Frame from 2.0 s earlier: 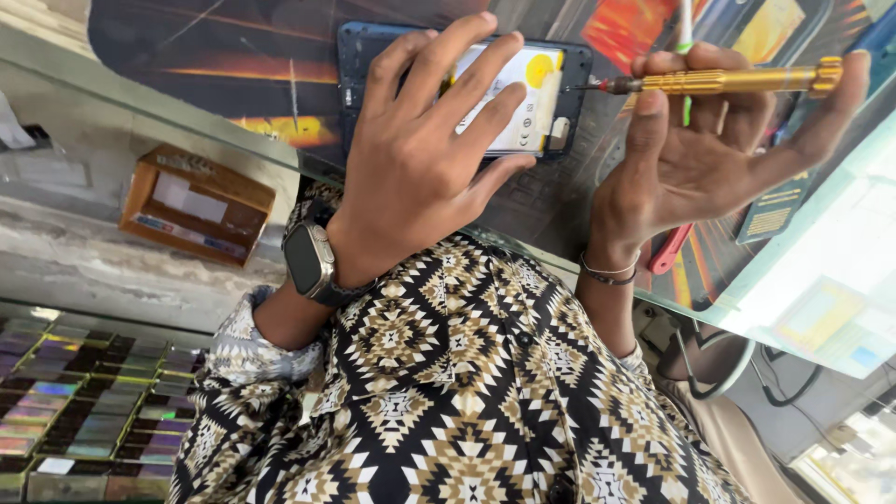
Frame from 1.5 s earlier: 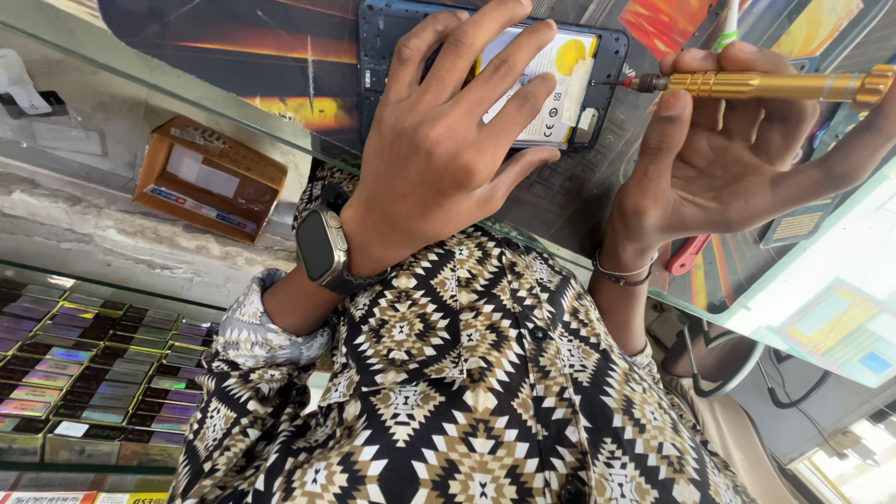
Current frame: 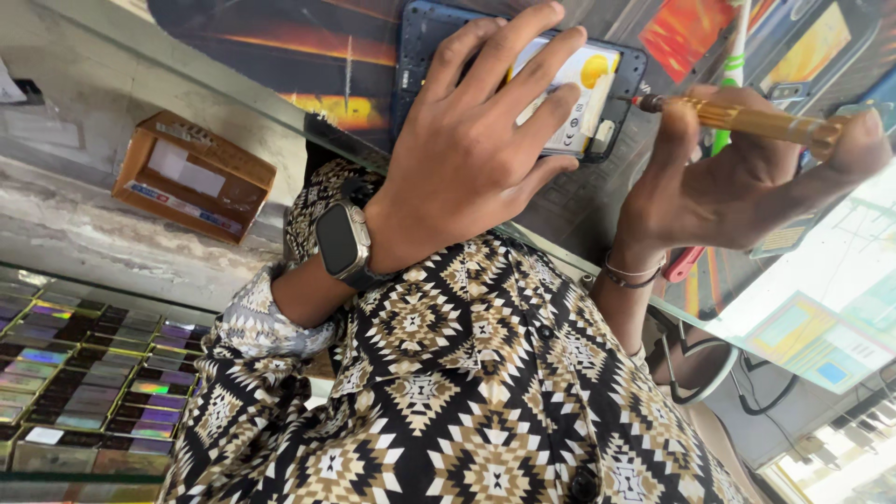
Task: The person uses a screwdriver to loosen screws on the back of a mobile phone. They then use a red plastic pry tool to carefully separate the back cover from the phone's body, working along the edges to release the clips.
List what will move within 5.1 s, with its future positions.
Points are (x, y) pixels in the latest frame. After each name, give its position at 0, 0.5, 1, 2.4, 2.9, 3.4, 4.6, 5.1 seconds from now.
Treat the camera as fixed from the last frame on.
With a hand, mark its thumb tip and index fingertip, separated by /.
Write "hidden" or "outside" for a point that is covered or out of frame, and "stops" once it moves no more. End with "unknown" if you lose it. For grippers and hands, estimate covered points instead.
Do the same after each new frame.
gold precision screwdriver: (739, 119) (737, 127) (728, 134) (741, 143) (741, 147) (740, 142) (743, 155) (724, 168)
dark blue phone with exposed battery: (521, 87) (532, 92) (536, 101) (539, 112) (542, 118) (544, 129) stops
left hand: (553, 164)/(555, 94) (567, 166)/(577, 101) (568, 171)/(573, 114) (565, 183)/(572, 127) (570, 188)/(576, 135) (571, 197)/(588, 145) (574, 208)/(591, 153) (567, 207)/(581, 155)
right hand: (698, 95)/(885, 135) (696, 121)/(877, 141) (687, 114)/(867, 138) (680, 127)/(855, 181) (680, 145)/(845, 167) (683, 143)/(852, 155) (674, 154)/(835, 172) (685, 154)/(830, 179)

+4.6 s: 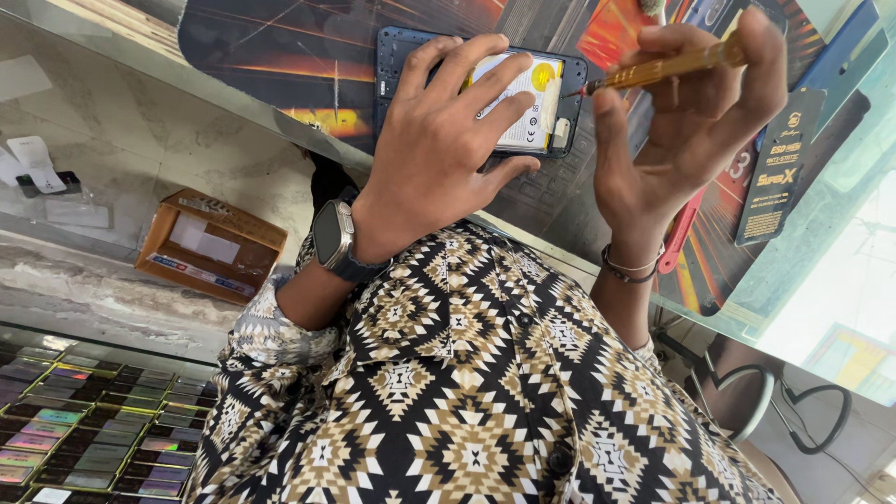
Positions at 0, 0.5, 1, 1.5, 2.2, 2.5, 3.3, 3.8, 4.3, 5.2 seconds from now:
gold precision screwdriver: (661, 69) (648, 88) (670, 77) (677, 80) (681, 87) (758, 117) (638, 142) (612, 136) (663, 88) outside
dark blue phone with exposed battery: (484, 92) (483, 92) (486, 93) (487, 93) (489, 93) (497, 99) (528, 94) (518, 86) (503, 81) (515, 82)
left hand: (526, 167)/(527, 102) (519, 168)/(519, 107) (525, 166)/(522, 107) (527, 161)/(522, 107) (528, 158)/(525, 107) (535, 179)/(541, 111) (518, 123)/(496, 94) (513, 135)/(492, 119) (505, 136)/(494, 128) (456, 121)/(450, 129)
right hand: (605, 92)/(743, 56) (616, 90)/(743, 68) (619, 84)/(777, 73) (627, 88)/(785, 74) (639, 87)/(800, 77) (719, 110)/(844, 97) (737, 186)/(702, 172) (600, 148)/(636, 89) unknown

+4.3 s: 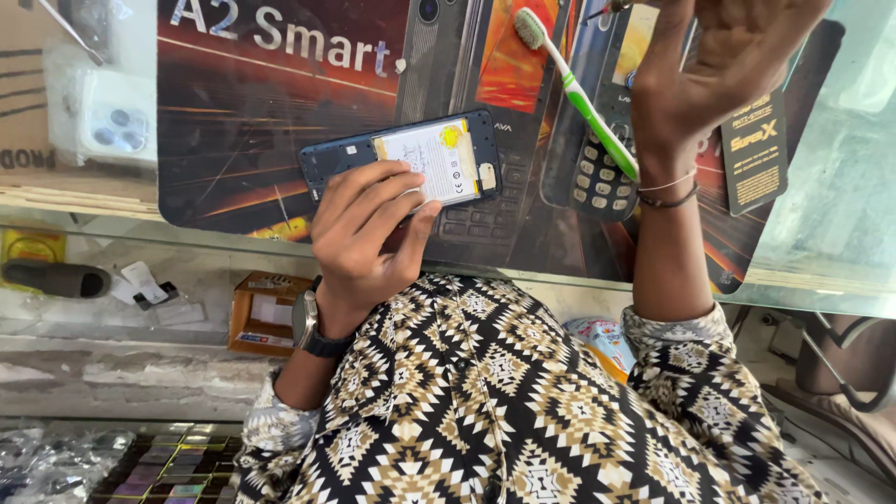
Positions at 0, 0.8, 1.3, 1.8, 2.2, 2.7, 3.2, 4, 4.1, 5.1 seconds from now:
gold precision screwdriver: (578, 106) outside outside (735, 34) (643, 100) (644, 102) (592, 141) (759, 136) (759, 137) (671, 121)
dark blue phone with exposed battery: (403, 167) (408, 168) (409, 171) (421, 176) (421, 176) (421, 176) (421, 176) (409, 173) stops
left hand: (432, 202)/(420, 198) (380, 208)/(382, 212) (376, 202)/(382, 205) (325, 233)/(311, 170) (326, 220)/(316, 158) (313, 214)/(317, 156) (272, 227)/(283, 192) (306, 205)/(323, 186) (306, 204)/(323, 187) (338, 195)/(356, 179)

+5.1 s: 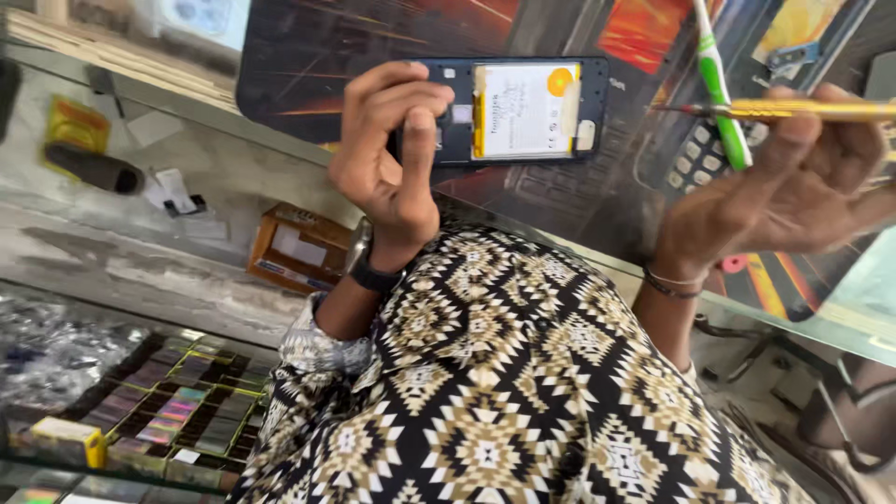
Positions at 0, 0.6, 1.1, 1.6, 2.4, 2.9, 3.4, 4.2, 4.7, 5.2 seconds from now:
gold precision screwdriver: (791, 109) (723, 98) (718, 98) (714, 89) (709, 78) (713, 77) (731, 70) (737, 71) (720, 82) (705, 84)
left hand: (416, 114)/(434, 104) (427, 102)/(447, 100) (433, 97)/(451, 95) (436, 98)/(453, 96) (431, 98)/(453, 96) (430, 98)/(452, 96) (430, 100)/(451, 98) (429, 97)/(451, 95) (431, 98)/(453, 96) (518, 125)/(510, 102)
right hand: (793, 107)/outside (725, 100)/(843, 94) (718, 98)/(809, 91) (722, 84)/(813, 64) (731, 71)/(806, 49) (739, 71)/(826, 45) (752, 70)/(847, 52) (756, 76)/(849, 56) (742, 81)/(826, 55) (727, 82)/(807, 51)

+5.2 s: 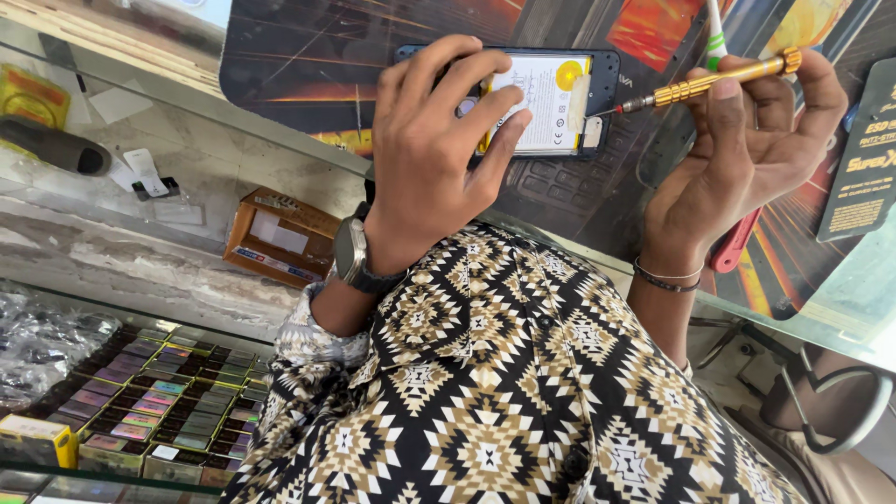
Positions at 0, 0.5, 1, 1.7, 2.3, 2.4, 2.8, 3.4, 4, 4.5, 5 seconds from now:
gold precision screwdriver: (703, 85) (699, 82) (690, 81) (756, 114) (727, 98) (731, 98) (729, 88) (713, 70) (708, 88) (727, 104) (718, 105)
dark blue phone with exposed battery: (507, 101) (494, 98) (483, 95) (496, 94) stops
left hand: (523, 120)/(516, 97) (568, 134)/(580, 91) (560, 128)/(561, 111) (545, 102)/(553, 84) (554, 114)/(559, 97) (554, 115)/(560, 95) (555, 110)/(560, 91) (550, 104)/(552, 86) (567, 126)/(567, 91) (556, 97)/(568, 47) (554, 87)/(565, 50)
right hand: (725, 85)/(801, 58) (725, 79)/(804, 50) (711, 79)/(791, 50) (781, 126)/outside (749, 102)/(895, 92) (752, 105)/outside (751, 95)/(874, 91) (651, 87)/outside (636, 106)/(865, 64) (666, 115)/(861, 113) (653, 113)/(847, 96)

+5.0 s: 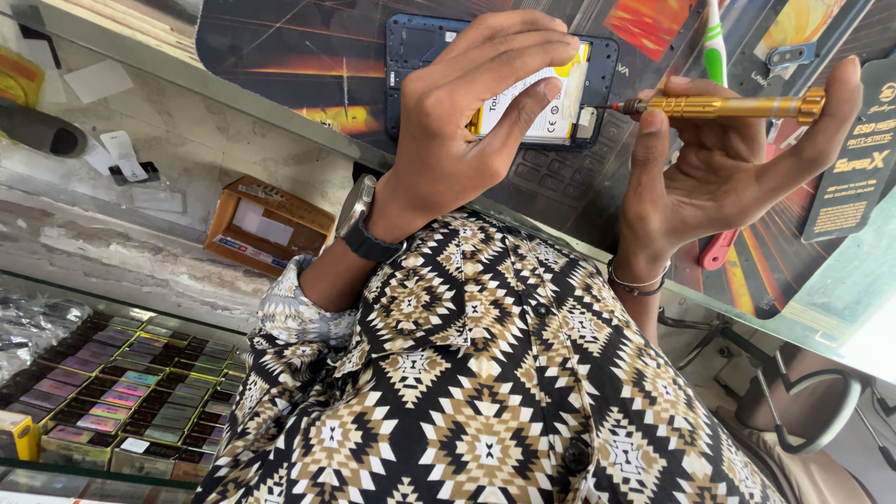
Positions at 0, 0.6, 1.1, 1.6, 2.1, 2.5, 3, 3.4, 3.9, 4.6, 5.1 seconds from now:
gold precision screwdriver: (714, 106) (689, 100) (687, 101) (679, 99) (684, 97) (688, 95) (674, 105) (681, 110) (693, 108) (677, 119) (688, 130)
left hand: (556, 80)/(570, 42) (530, 61)/(542, 42) (537, 61)/(545, 39) (538, 59)/(544, 37) unknown
right hand: (650, 112)/(838, 101) (642, 117)/(801, 90) (636, 116)/(797, 84) (633, 111)/(793, 74) (635, 107)/(798, 68) (638, 109)/(804, 65) (633, 108)/(799, 68) (632, 113)/(788, 68) (639, 117)/(799, 83) (634, 123)/(800, 99) (640, 125)/(802, 119)

